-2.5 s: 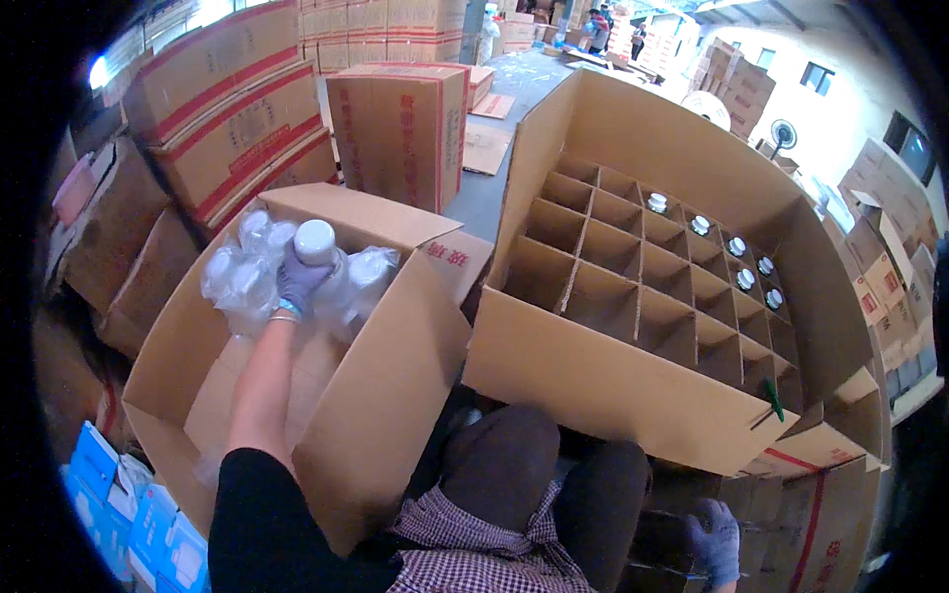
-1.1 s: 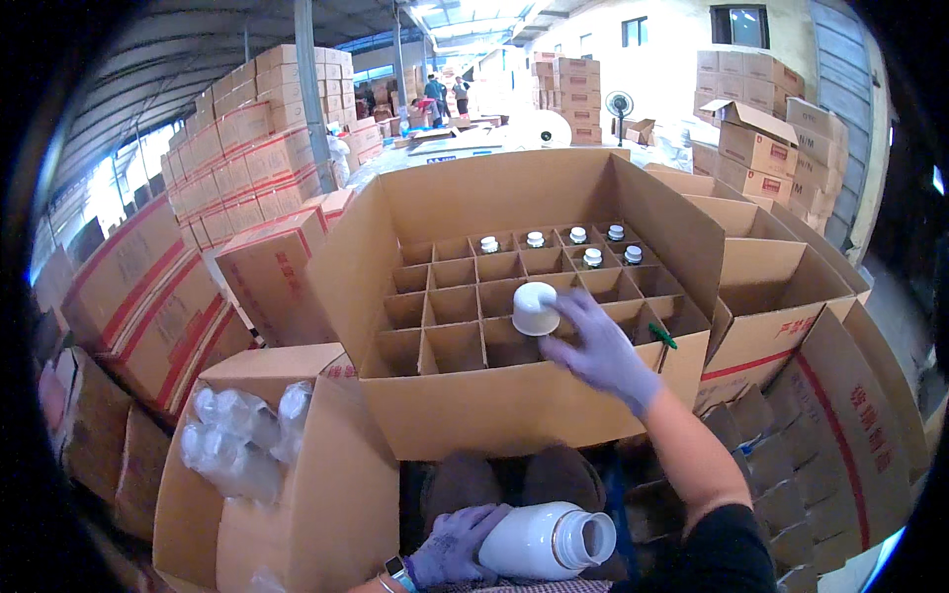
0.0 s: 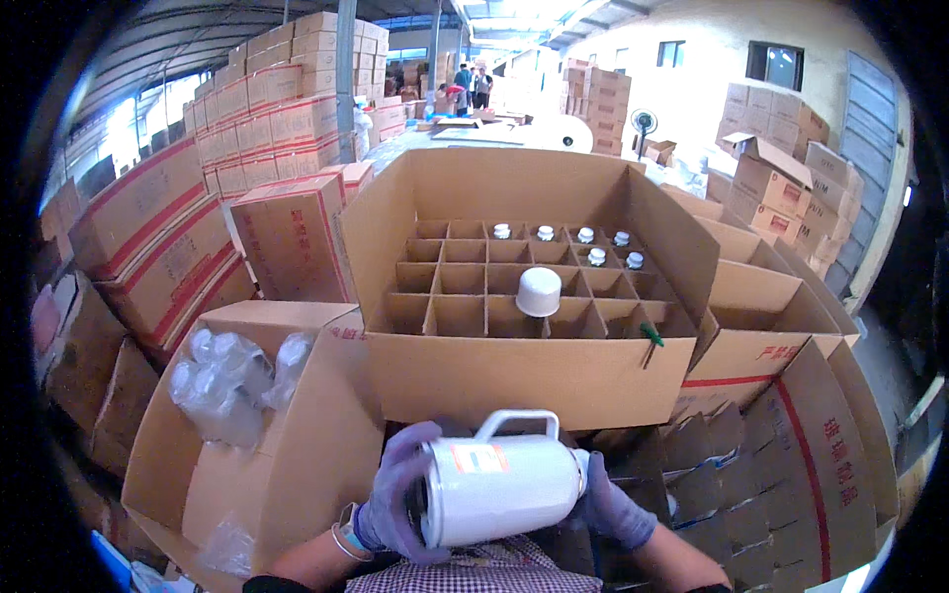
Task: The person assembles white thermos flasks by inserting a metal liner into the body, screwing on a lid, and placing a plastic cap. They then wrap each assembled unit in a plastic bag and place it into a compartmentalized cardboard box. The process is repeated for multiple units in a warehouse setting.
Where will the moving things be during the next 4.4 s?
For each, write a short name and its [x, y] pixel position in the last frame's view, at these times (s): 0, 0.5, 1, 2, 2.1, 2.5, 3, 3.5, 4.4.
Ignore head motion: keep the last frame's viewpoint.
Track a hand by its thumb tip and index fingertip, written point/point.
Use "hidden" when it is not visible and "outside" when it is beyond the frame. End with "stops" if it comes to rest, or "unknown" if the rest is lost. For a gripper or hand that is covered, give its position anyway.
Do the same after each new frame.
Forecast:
white thermos body with handle: [501, 486] [508, 472] [526, 443] [522, 448] [551, 454] [522, 481] [490, 490] [464, 482] [428, 443]
round white thermos base with black center: [421, 494] [432, 461] [444, 311] stops
shiny metal liner with white stopper: [501, 234] [501, 234] [501, 234] [482, 175] [468, 222] [446, 484] [481, 482] [524, 476] [504, 436]
left hand: [451, 545]/[433, 442] [442, 498]/[428, 404] [467, 314]/[447, 272] [469, 162]/[456, 136] [447, 215]/[436, 164] [461, 522]/[452, 432] [445, 525]/[432, 489] [483, 501]/[481, 435] [381, 476]/[391, 426]
right hand: [592, 452]/[555, 448] [576, 473]/[579, 433] [579, 481]/[604, 440] [610, 444]/[591, 429] [636, 441]/[621, 429] [600, 442]/[594, 423] [557, 439]/[551, 433] [508, 501]/[534, 425] [471, 464]/[518, 385]

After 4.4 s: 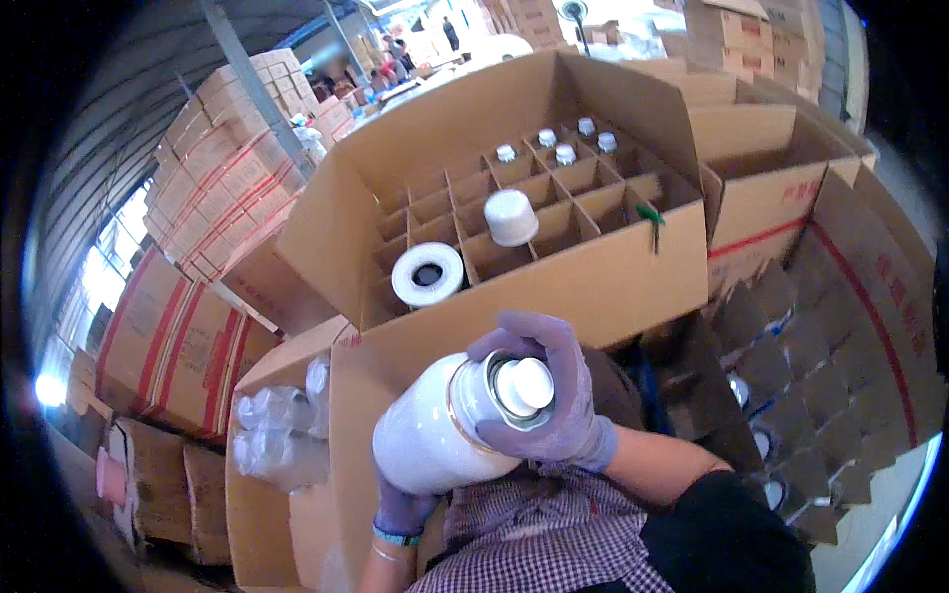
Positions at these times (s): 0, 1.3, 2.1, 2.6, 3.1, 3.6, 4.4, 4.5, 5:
white thermos body with handle: [437, 425] [441, 400] [528, 427] [529, 430] [529, 430] [529, 430] [526, 425] [525, 432] [520, 432]
white plastic cup cap: [510, 218] [557, 397] [537, 487] [544, 486] [544, 486] [544, 486] [548, 493] stops
round white thermos base with black center: [427, 274] [427, 274] [427, 271] [394, 353] [445, 386] [471, 347] [515, 373] [512, 379] [502, 383]
left hand: [418, 468]/[418, 412] [403, 466]/[397, 443] [526, 408]/[512, 371] [384, 388]/[426, 346] [468, 406]/[433, 339] [502, 389]/[458, 325] [489, 380]/[508, 374] [488, 391]/[507, 385] [479, 394]/[489, 378]
right hand: [473, 440]/[493, 338] [555, 391]/[541, 360] [414, 284]/[420, 260] [412, 357]/[376, 316] [456, 393]/[444, 343] [469, 344]/[461, 318] [535, 370]/[523, 370] [535, 375]/[524, 378] [530, 401]/[507, 402]

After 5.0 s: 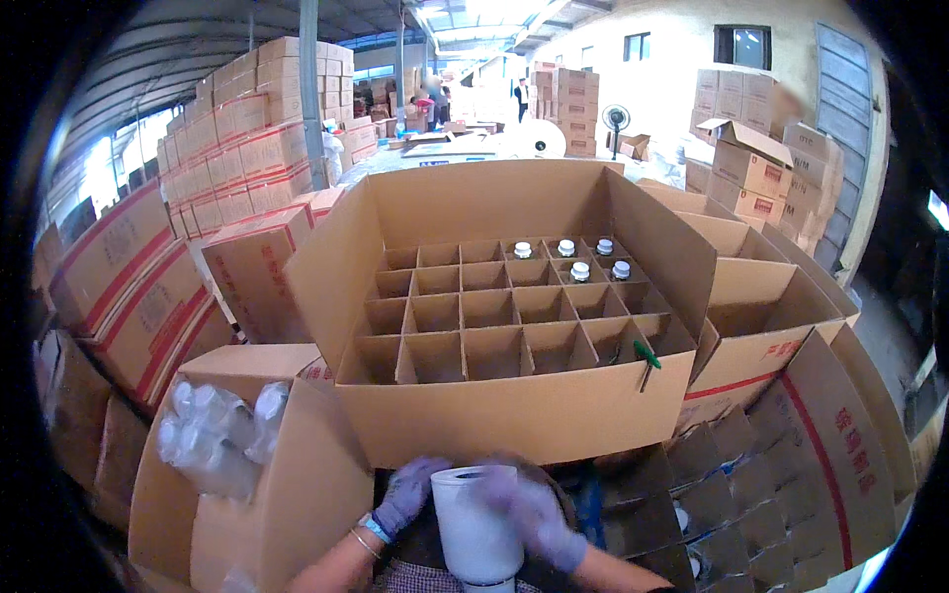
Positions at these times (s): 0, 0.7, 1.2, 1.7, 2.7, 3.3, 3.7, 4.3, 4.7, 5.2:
white thermos body with handle: [477, 525] outside [508, 565] [504, 535] [513, 574] [492, 519] stops
round white thermos base with black center: [472, 476] outside [522, 550] [516, 508] [539, 568] [468, 483] hidden hidden hidden hidden
green T-handle tool: [647, 359] [647, 359] [647, 359] [656, 371] [570, 586] [664, 318] [667, 359] [651, 364] stops
clear plastic bag: [268, 420] [268, 420] [268, 420] [268, 420] [268, 420] [268, 420] [291, 410] [324, 304] [521, 310] [425, 389]
left hand: [444, 478]/[455, 465] [508, 574]/[526, 528] [495, 570]/[486, 526] [463, 561]/[468, 521] [475, 565]/[507, 533] [456, 529]/[442, 490] [277, 433]/[256, 422] [224, 275]/[301, 243] [488, 452]/[443, 333] [359, 389]/[377, 366]
right hand: [499, 501]/[476, 496] outside/[449, 561] [500, 548]/[477, 511] [625, 345]/[640, 332] [568, 570]/[563, 558] [658, 329]/[667, 321] [645, 359]/[661, 340] [461, 499]/[500, 389] [529, 383]/[524, 375] [501, 411]/[499, 399]

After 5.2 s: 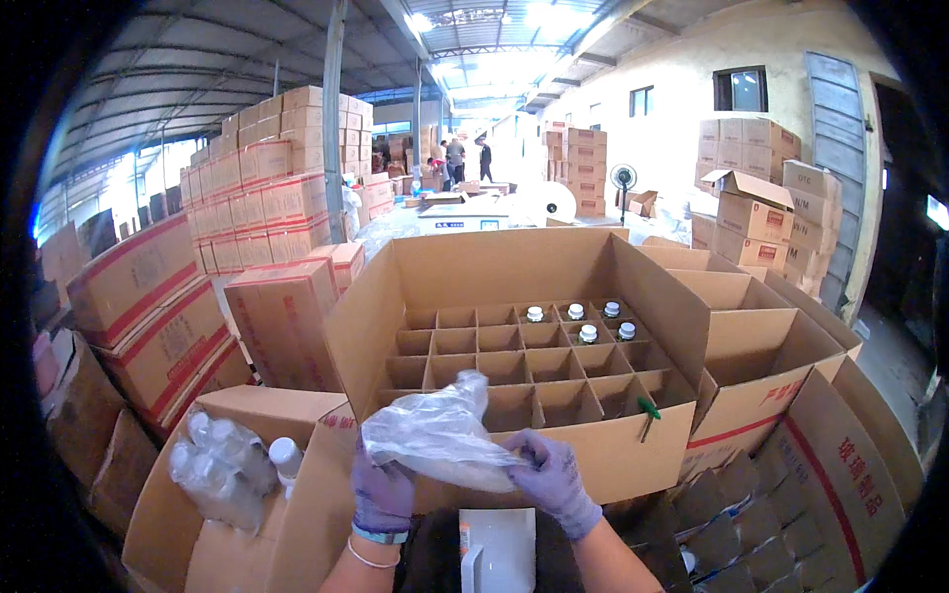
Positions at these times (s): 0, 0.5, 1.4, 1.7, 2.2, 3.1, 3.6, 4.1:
white thermos body with handle: [497, 551] [497, 551] [497, 551] [486, 566] [504, 556] [490, 565] [527, 546] [564, 537]
white plastic cup cap: outside outside outside outside outside outside outside [572, 588]
clear plastic bag: [440, 436] [472, 466] [524, 488] [489, 492] [512, 517] [487, 552] [518, 529] [541, 518]
left hand: [378, 434]/[395, 415] [454, 514]/[450, 508] [471, 515]/[462, 494] [449, 550]/[423, 521] [467, 557]/[448, 525] outside/[432, 586] [488, 549]/[467, 502] [509, 538]/[525, 527]
right hand: [509, 458]/[508, 447] [546, 511]/[552, 505] [539, 547]/[543, 540] [526, 561]/[532, 554] outside/[534, 576] outside outside outside/[554, 578]

